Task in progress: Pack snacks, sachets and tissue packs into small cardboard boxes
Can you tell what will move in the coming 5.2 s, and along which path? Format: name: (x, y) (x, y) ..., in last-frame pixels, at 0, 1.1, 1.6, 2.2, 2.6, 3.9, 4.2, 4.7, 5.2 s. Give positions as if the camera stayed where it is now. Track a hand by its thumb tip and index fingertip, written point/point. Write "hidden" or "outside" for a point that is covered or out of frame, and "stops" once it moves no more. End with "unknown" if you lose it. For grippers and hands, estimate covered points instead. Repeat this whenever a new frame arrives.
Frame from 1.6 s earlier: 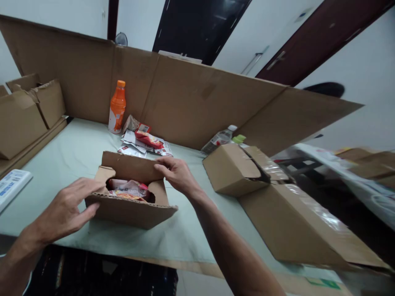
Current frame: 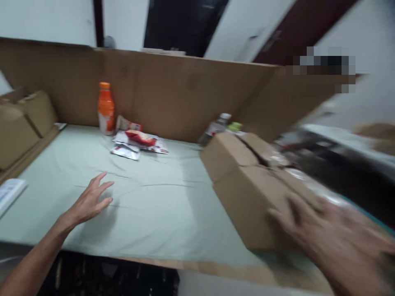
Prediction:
small cardboard box with clear tape: (15, 133) (53, 167) (117, 185) (113, 165) (114, 187) (122, 180) (126, 177) (123, 184) (122, 189)
red snack bag: (141, 138) (141, 138) (141, 138) (148, 131) (117, 170) (122, 197) stops
white Super Meal sachets: hidden hidden hidden (125, 138) (125, 138) (125, 138) (124, 138) (141, 119) (129, 130)
left hand: (107, 196)/(111, 184) (53, 185)/(32, 146) (88, 198)/(77, 162) (85, 194)/(100, 190) (85, 192)/(92, 194) (96, 202)/(98, 205) (103, 202)/(107, 204) (97, 202)/(96, 207) (97, 200)/(94, 209)

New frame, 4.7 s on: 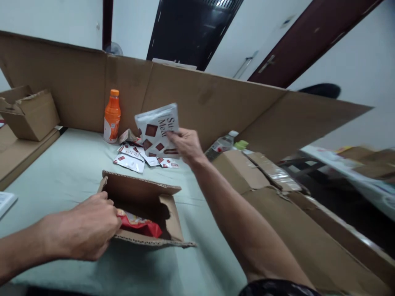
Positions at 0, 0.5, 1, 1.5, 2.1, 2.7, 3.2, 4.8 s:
small cardboard box with clear tape: (142, 212) (140, 216) (140, 213) (132, 215) (136, 216) (192, 206) (219, 162) (204, 170)
small cardboard box with barcode flap: (31, 114) (31, 114) (31, 114) (31, 114) (31, 114) hidden hidden (48, 131)
white Super Meal sachets: (159, 132) (186, 169) (122, 202) (131, 214) hidden hidden hidden hidden
left hand: (109, 232)/(107, 238) (107, 227)/(105, 240) (105, 229)/(104, 237) (88, 219)/(101, 201) (100, 206)/(110, 192) (161, 189)/(161, 168) (210, 193)/(209, 184) (40, 142)/(17, 119)
right hand: (165, 131)/(162, 135) (195, 183)/(187, 194) (138, 205)/(136, 207) (189, 193)/(183, 186) (166, 266)/(156, 207) (206, 223)/(207, 198) (214, 173)/(240, 166) (139, 253)/(134, 232)

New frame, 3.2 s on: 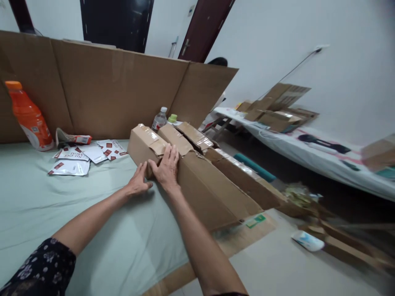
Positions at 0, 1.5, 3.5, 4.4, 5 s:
small cardboard box with clear tape: (147, 150) (132, 161) stops
small cardboard box with barcode flap: hidden outside (22, 252) (22, 252) (38, 258)
beige and red Squirrels snack pouch: (73, 138) (73, 138) (172, 273) (174, 254) (32, 241)
left hand: (153, 178)/(152, 170) outside unknown
right hand: (151, 160)/(167, 146) (92, 280)/(82, 259) (195, 273)/(200, 283) (134, 271)/(126, 242) (44, 244)/(55, 243)

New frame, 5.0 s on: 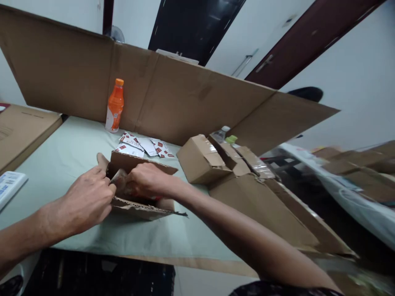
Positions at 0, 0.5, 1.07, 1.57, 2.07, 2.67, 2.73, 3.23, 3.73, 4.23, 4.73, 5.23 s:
small cardboard box with barcode flap: (141, 189) (143, 187) (143, 188) (144, 191) (142, 191) (140, 191) (139, 190) (140, 190) (139, 190) (140, 192) (142, 187) (145, 180)
beige and red Squirrels snack pouch: (122, 181) (143, 199) (143, 199) (143, 199) (143, 199) (143, 199) (143, 199) (143, 199) hidden hidden hidden hidden
white Super Meal sachets: (130, 146) (130, 146) (130, 146) (130, 143) (218, 121) (127, 189) (134, 192) stops
white sachet with red squares: (162, 149) (162, 149) (162, 149) (162, 149) (162, 149) (162, 149) (162, 149) (165, 145) (154, 159) (131, 186) (146, 182) (146, 182)
left hand: (108, 198)/(105, 201) (114, 199)/(116, 200) (127, 203)/(120, 205) (115, 198)/(117, 203) (111, 202)/(117, 206) (105, 201)/(116, 202) (105, 202)/(117, 203) (111, 198)/(122, 202) (105, 200)/(118, 204) (105, 204)/(119, 205) (111, 190)/(113, 168) (114, 180)/(119, 166)
right hand: (133, 185)/(135, 189) (166, 141)/(158, 149) (133, 149)/(134, 144) (128, 152)/(129, 148) (203, 147)/(205, 150) (139, 186)/(134, 184) (149, 167)/(143, 167) (154, 145)/(158, 142) unknown

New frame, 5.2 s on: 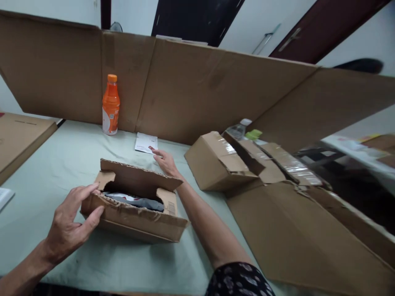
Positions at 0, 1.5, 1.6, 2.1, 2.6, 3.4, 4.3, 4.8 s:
small cardboard box with barcode flap: (136, 202) (129, 210) (134, 205) (126, 207) (138, 210) (275, 224) (178, 237) (112, 245)
left hand: (97, 202)/(100, 186) (96, 202)/(89, 175) (96, 202)/(92, 176) (99, 193)/(108, 178) (111, 193)/(116, 177) (139, 259)/(151, 239) (132, 278)/(138, 252) (80, 264)/(74, 189)
right hand: (151, 152)/(149, 151) (154, 185)/(150, 186) (158, 172)/(156, 180) (144, 237)/(139, 192) (159, 250)/(146, 209) (273, 255)/(296, 237) unknown

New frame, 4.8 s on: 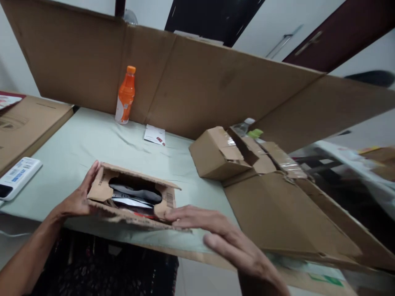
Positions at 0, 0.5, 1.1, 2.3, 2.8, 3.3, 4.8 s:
small cardboard box with clear tape: (217, 154) (217, 154) (217, 154) (217, 154) (213, 147) (193, 166) (78, 131)
small cardboard box with barcode flap: (133, 197) (138, 205) (138, 191) hidden (55, 98) stops
beige and red Squirrels snack pouch: (141, 215) (141, 215) (141, 215) (143, 121) (155, 130) stops
white Super Meal sachets: hidden hidden hidden hidden hidden (196, 155) (141, 124)
white Super Meal sachets: (132, 202) (125, 202) (182, 95) (128, 125) stops
white sachet with red squares: (136, 192) (122, 193) hidden hidden hidden hidden hidden
left hand: (106, 211)/(96, 160) (109, 219)/(104, 169) (107, 209)/(104, 166) unknown
right hand: (194, 231)/(169, 224) (134, 208)/(130, 201) (181, 111)/(184, 109) (162, 136)/(162, 137) (223, 143)/(233, 139) (206, 173)/(200, 172) (178, 160)/(174, 160)

